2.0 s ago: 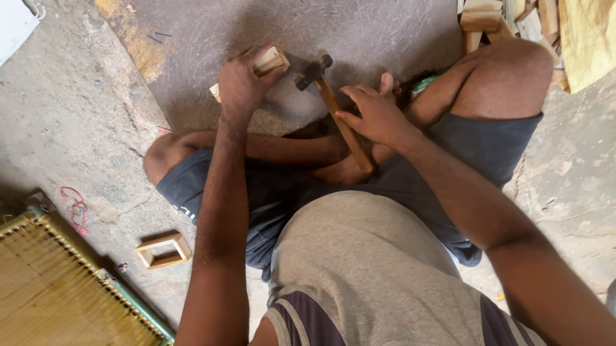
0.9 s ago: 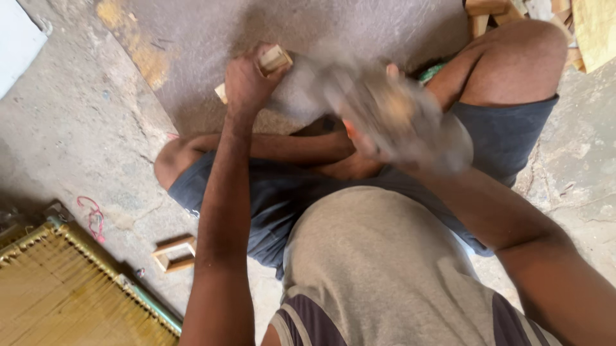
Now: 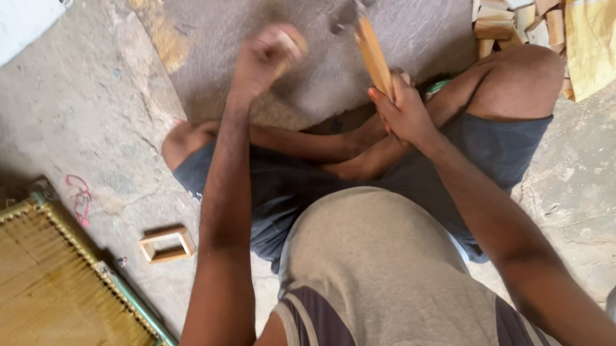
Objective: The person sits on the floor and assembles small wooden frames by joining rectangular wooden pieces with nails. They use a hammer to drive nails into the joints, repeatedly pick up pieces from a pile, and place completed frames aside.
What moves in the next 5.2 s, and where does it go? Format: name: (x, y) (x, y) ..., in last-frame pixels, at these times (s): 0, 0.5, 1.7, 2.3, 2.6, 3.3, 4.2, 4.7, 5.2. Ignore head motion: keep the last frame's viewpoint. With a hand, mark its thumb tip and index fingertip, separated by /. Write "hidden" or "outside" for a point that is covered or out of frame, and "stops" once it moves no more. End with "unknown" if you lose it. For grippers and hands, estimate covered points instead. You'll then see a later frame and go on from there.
hammer with wooden handle: (373, 58) (365, 72) (336, 66) (370, 82) (369, 76) (388, 88) (424, 109) stops
small rectangular wooden frame: (284, 53) (262, 68) (267, 74) (164, 77) (137, 156) (153, 204) (196, 207) stops
long pale wooden slat: hidden hidden hidden hidden hidden hidden outside outside (393, 128)
left hand: (288, 58)/(287, 39) (291, 66)/(266, 37) (303, 66)/(288, 43) (156, 87)/(146, 80) (122, 171)/(114, 180) (145, 191)/(133, 214) (293, 55)/(290, 39) (302, 53)/(297, 37) (320, 42)/(317, 27)
right hand: (369, 95)/(375, 93) (357, 92)/(369, 97) (351, 89)/(356, 66) (369, 112)/(377, 111) (364, 100)/(374, 101) (378, 105)/(391, 88) outside outside (423, 72)/(418, 54)

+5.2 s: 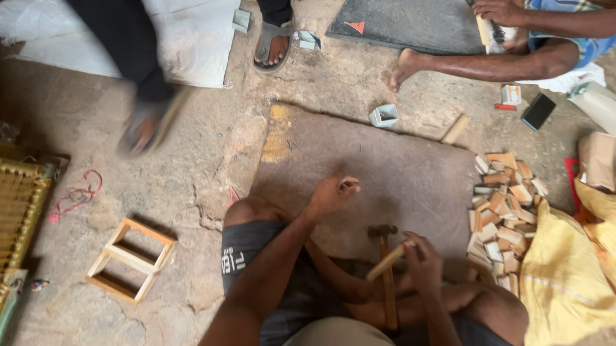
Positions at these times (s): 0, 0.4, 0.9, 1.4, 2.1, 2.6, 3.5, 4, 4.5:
hammer with wooden handle: (389, 279) (389, 279) (385, 265) (385, 269) (386, 269) (385, 267) (386, 249) stops
long pale wooden slat: (386, 262) (358, 267) (335, 215) (337, 214) (340, 212) (339, 211) (342, 208) (345, 220) (339, 209)
left hand: (359, 191)/(357, 184) (378, 259)/(380, 250) (351, 201)/(347, 197) (356, 200)/(350, 199) (353, 201)/(345, 205) (354, 197)/(345, 203) (355, 198)/(348, 204) (360, 205)/(354, 207) (354, 197)/(349, 198)
right hand: (408, 242)/(407, 231) (383, 243)/(382, 232) (379, 243)/(381, 236) (372, 252)/(373, 240) (371, 255)/(373, 243) (371, 251)/(374, 240) (370, 254)/(375, 238) (366, 255)/(370, 238) (371, 248)/(375, 234)

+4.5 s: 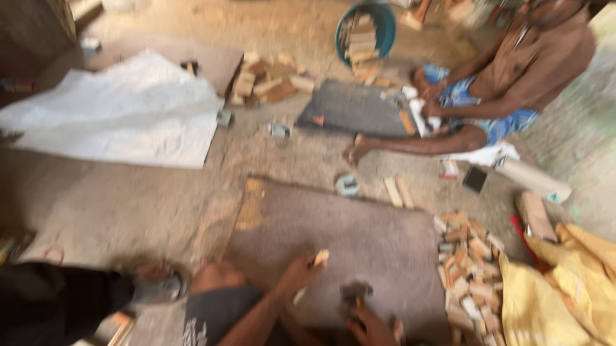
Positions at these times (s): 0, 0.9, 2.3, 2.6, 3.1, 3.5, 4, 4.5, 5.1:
hammer with wooden handle: (362, 315) (367, 330) stops
long pale wooden slat: (310, 276) (311, 275) (293, 266) (293, 257) (295, 249) (299, 258) (299, 261) (297, 253) (302, 244)
short wooden block: hidden hidden hidden hidden hidden hidden (450, 261) (379, 266) (325, 291)
left hand: (324, 265)/(320, 268) (326, 261)/(321, 262) (298, 247)/(301, 249) (293, 238)/(298, 236) (295, 227)/(305, 230) (306, 238)/(308, 240) (306, 244)/(309, 244) (305, 230)/(310, 231) (295, 223)/(311, 223)
right hand: (346, 316)/(349, 302) (350, 319)/(352, 306) (424, 289)/(405, 282) (400, 298)/(391, 291) (391, 306)/(389, 303) (464, 280)/(476, 278) (457, 267)/(450, 261) (386, 263)/(370, 261) (325, 297)/(330, 287)

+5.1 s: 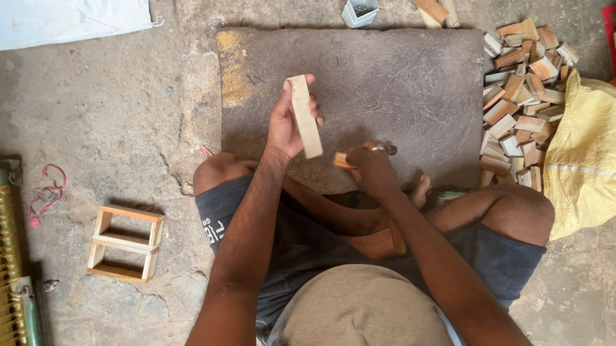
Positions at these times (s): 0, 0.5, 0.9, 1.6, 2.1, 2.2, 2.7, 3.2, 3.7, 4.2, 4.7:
hammer with wooden handle: (391, 207) (391, 207) (391, 207) (388, 192) (374, 164) (386, 158) (403, 198) stops
long pale wooden slat: (305, 115) (304, 127) (312, 132) (309, 136) (305, 137) (304, 136) (323, 141) (330, 134) (293, 105) (291, 111) (307, 117)
short wooden block: (344, 161) (342, 133) (339, 135) hidden hidden hidden (300, 117) (304, 109) (316, 137) (312, 144) hidden
short wooden block: hidden hidden hidden hidden hidden hidden hidden (507, 103) (381, 141) (349, 132) (343, 135)
left hand: (288, 89)/(311, 82) (335, 129)/(332, 107) (339, 143)/(341, 121) (336, 144)/(335, 125) (335, 144)/(332, 125) (330, 138)/(326, 120) (303, 121)/(287, 109) (336, 139)/(340, 118) (290, 79)/(287, 62) (288, 78)/(290, 64) (335, 119)/(333, 99)
right hand: (345, 167)/(349, 155) (340, 142)/(340, 122) (336, 143)/(336, 124) (372, 199)/(377, 197) (380, 191)/(387, 185) (384, 190)/(391, 184) (501, 117)/(530, 114) (521, 102)/(507, 94) (378, 160)/(385, 119) (345, 140)/(349, 120) (340, 144)/(343, 125)

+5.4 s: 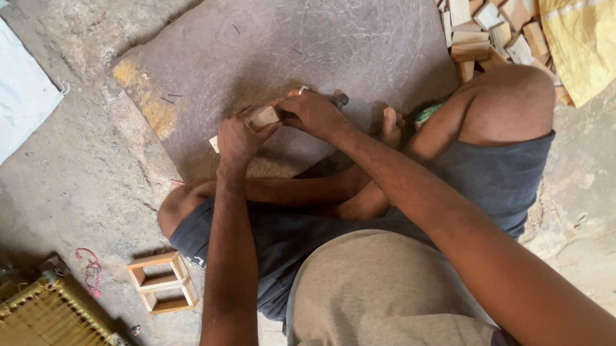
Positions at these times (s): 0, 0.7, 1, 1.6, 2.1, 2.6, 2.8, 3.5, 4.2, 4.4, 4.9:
hammer with wooden handle: (354, 149) (331, 125) (310, 119) (324, 114) (349, 160) (349, 160) (349, 160) (349, 160) (349, 160) (349, 160) (345, 175)
long pale wooden slat: (244, 130) (249, 125) (245, 126) (253, 124) (244, 116) (242, 124) (246, 123) (249, 118) (242, 137) (243, 123) (231, 138)
short wooden block: hidden hidden hidden hidden (270, 101) (263, 112) (268, 110) (269, 105) (266, 122) hidden hidden
short wooden block: (279, 114) hidden hidden hidden hidden hidden hidden hidden hidden (214, 135) hidden
long orange-brown wooden slat: outside outside outside outside outside outside outside outside (308, 150) (254, 182) (207, 145)
long pale wooden slat: outside outside outside outside outside outside outside outside (337, 11) stops
left hand: (281, 125)/(270, 102) (283, 124)/(268, 104) (281, 123)/(265, 105) (287, 119)/(273, 101) (230, 132)/(225, 119) (232, 138)/(225, 116) (239, 136)/(231, 112) (242, 133)/(234, 114) (256, 124)/(252, 106) (272, 116)/(276, 100) (265, 125)/(247, 104)
right hand: (281, 123)/(278, 111) (341, 158)/(343, 133) (324, 147)/(326, 127) (335, 138)/(346, 129) (339, 110)/(344, 91) outside outside outside (343, 125)/(332, 128) (310, 183)/(307, 156) (323, 161)/(324, 142)

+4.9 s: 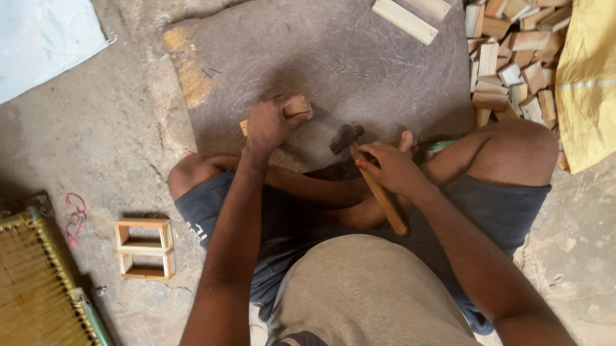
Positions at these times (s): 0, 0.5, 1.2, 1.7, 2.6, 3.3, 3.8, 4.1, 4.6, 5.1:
hammer with wooden handle: (373, 183) (371, 181) (374, 136) (390, 132) (367, 127) (365, 118) (367, 141) (375, 145) (370, 147) (374, 153)
long pale wooden slat: (277, 121) hidden hidden (284, 105) hidden hidden (186, 120) (130, 212) (139, 254) (124, 254)
short wooden block: hidden hidden hidden hidden hidden hidden (199, 159) (164, 228) hidden hidden
short wooden block: hidden hidden hidden hidden hidden hidden (146, 88) (95, 215) hidden hidden
long orange-brown wooden slat: (276, 114) (284, 110) (285, 114) (287, 90) (291, 105) (287, 102) (153, 130) (123, 235) (136, 274) hidden
left hand: (312, 116)/(300, 93) (311, 113)/(303, 94) (317, 113)/(295, 65) (256, 93)/(258, 77) (318, 109)/(311, 92) (323, 109)/(312, 83) (171, 121)/(160, 118) (129, 229)/(122, 234) (143, 248)/(127, 263) (268, 106)/(262, 94)
right hand: (359, 163)/(362, 146) (357, 177)/(371, 168) (361, 150)/(358, 133) (383, 149)/(391, 151) (353, 141)/(355, 143) (361, 145)/(365, 126) (372, 157)/(374, 148) (384, 148)/(399, 149) (385, 139)/(401, 133) (448, 31)/(456, 15)

